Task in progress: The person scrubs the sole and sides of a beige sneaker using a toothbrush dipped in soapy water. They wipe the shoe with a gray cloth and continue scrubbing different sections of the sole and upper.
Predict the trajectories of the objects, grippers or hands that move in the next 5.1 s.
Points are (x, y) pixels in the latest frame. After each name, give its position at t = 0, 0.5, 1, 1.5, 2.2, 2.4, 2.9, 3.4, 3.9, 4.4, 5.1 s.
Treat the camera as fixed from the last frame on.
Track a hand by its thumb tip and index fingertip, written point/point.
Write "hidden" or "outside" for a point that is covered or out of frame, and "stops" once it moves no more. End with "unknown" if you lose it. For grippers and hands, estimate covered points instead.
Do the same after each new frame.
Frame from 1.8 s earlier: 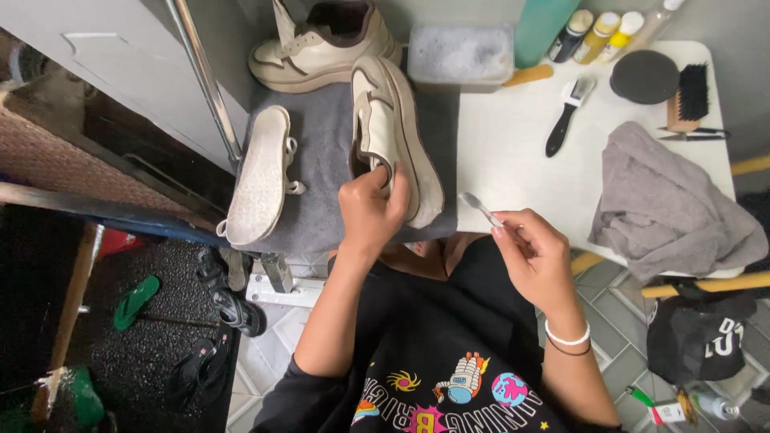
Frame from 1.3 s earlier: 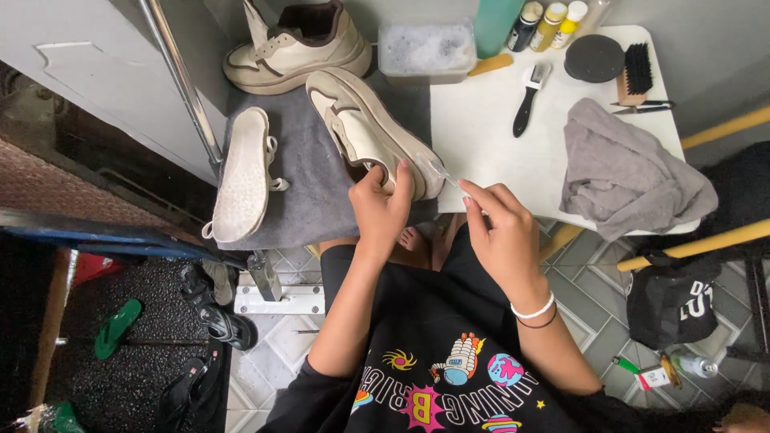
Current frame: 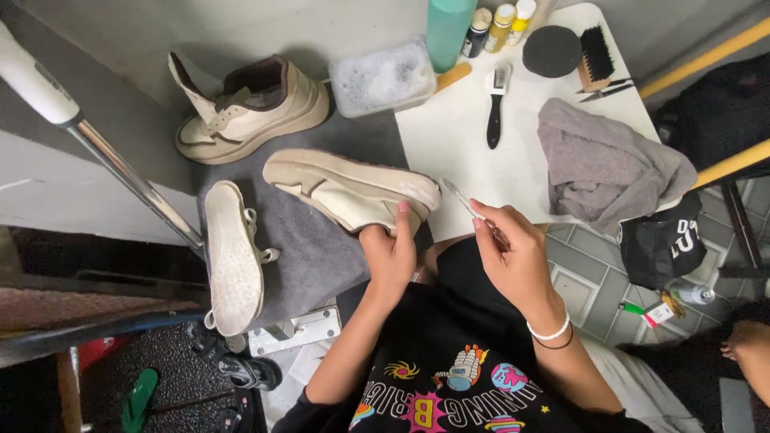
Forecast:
beige sneaker with brown trim: (354, 189) (357, 204) (357, 208) stops
clear toothbrush: (473, 212) (463, 212) (482, 225) (470, 221) (460, 216) (451, 228) (455, 214) (462, 223) (460, 229) (471, 228) (468, 232)
left hand: (398, 210)/(400, 251) (413, 215)/(403, 198) (403, 215)/(390, 197) (406, 222)/(387, 204) (408, 221)/(395, 205) (407, 221)/(397, 205) (406, 223)/(396, 205) (407, 224)/(393, 206) (406, 223)/(395, 206) stops
right hand: (478, 221)/(470, 206) (468, 218)/(460, 205) (487, 229)/(479, 215) (476, 231)/(470, 223) (466, 218)/(460, 222) (460, 228)/(455, 234) (459, 225)/(454, 231) (469, 226)/(463, 231) (466, 231)/(461, 236) stops

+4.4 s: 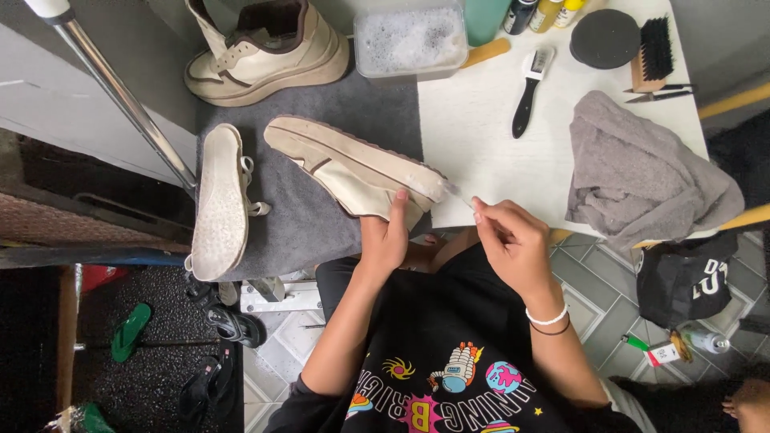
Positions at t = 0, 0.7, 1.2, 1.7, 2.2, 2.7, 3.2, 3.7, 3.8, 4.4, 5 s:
clear toothbrush: (475, 209) (471, 214) (468, 208) (448, 204) (448, 199) (447, 200) (465, 200) (465, 196) (458, 189) (471, 199) (476, 221)
left hand: (404, 191)/(397, 173) (404, 189)/(402, 173) (401, 189)/(400, 171) (403, 189)/(399, 172) (397, 191)/(395, 171) (400, 192)/(398, 173) (398, 191)/(395, 170) (396, 190)/(393, 169) (397, 190)/(393, 168) (417, 206)/(403, 178) (391, 214)/(377, 202)
right hand: (474, 214)/(468, 216) (470, 219)/(465, 220) (474, 210)/(466, 208) (458, 207)/(449, 209) (454, 205)/(447, 209) (459, 205)/(449, 211) (472, 206)/(462, 207) (466, 204)/(458, 198) (464, 200)/(456, 194) (473, 205)/(465, 200) (479, 225)/(474, 209)

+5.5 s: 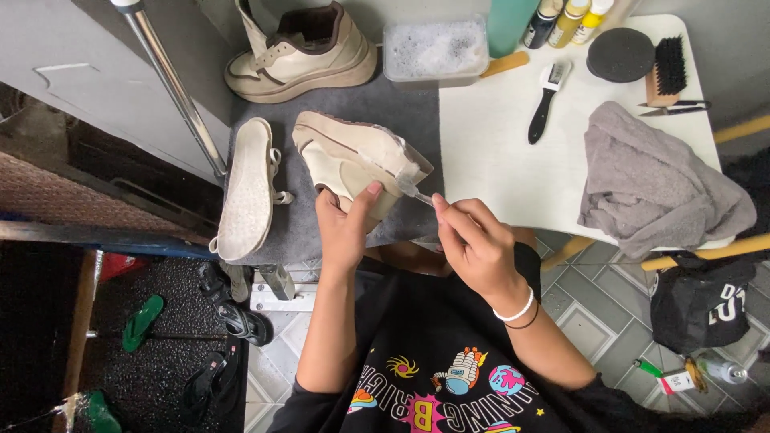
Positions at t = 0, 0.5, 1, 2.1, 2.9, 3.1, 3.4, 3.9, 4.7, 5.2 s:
beige sneaker with brown trim: (356, 162) (359, 163) (361, 162) (367, 163) (374, 164) (376, 164) (370, 164) (369, 166) (370, 178) (367, 176)
clear toothbrush: (438, 206) (450, 198) (452, 199) (460, 206) (454, 195) (474, 207) (487, 226) (477, 200) (466, 181) (463, 197)
left hand: (382, 179)/(373, 182) (389, 184)/(381, 185) (397, 185)/(389, 193) (401, 200)/(398, 202) (406, 210)/(405, 218) (404, 211)/(403, 215) (397, 211)/(396, 214) (400, 216)/(398, 215) (383, 213)/(386, 234) (369, 198)/(358, 232)
right hand: (448, 205)/(437, 205) (452, 201)/(442, 205) (456, 202)/(445, 205) (477, 217)/(460, 210) (471, 209)/(454, 195) (489, 222)/(472, 209) (492, 229)/(482, 221) (482, 211)/(471, 205) (481, 180)/(462, 178) (476, 197)/(460, 197)

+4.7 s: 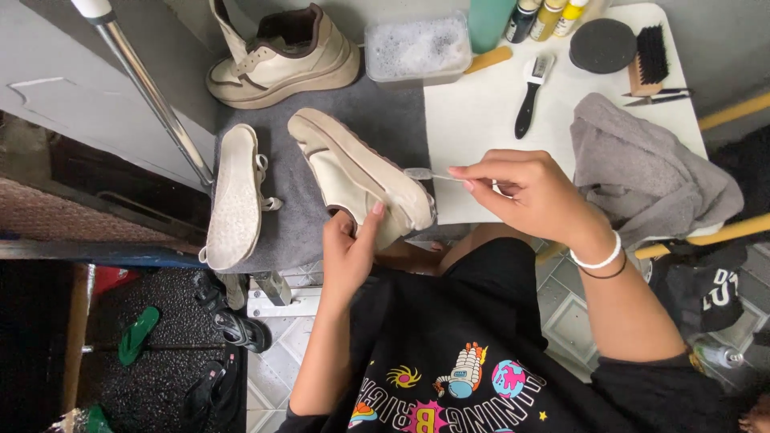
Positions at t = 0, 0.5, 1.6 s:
beige sneaker with brown trim: (359, 178) (355, 176) (380, 157)
clear toothbrush: (455, 178) (452, 195) (445, 222)
left hand: (373, 214)/(377, 235) (359, 198)/(349, 234) (380, 194)/(354, 229)
right hand: (469, 177)/(451, 175) (465, 194)/(449, 195) (459, 214)/(448, 217)

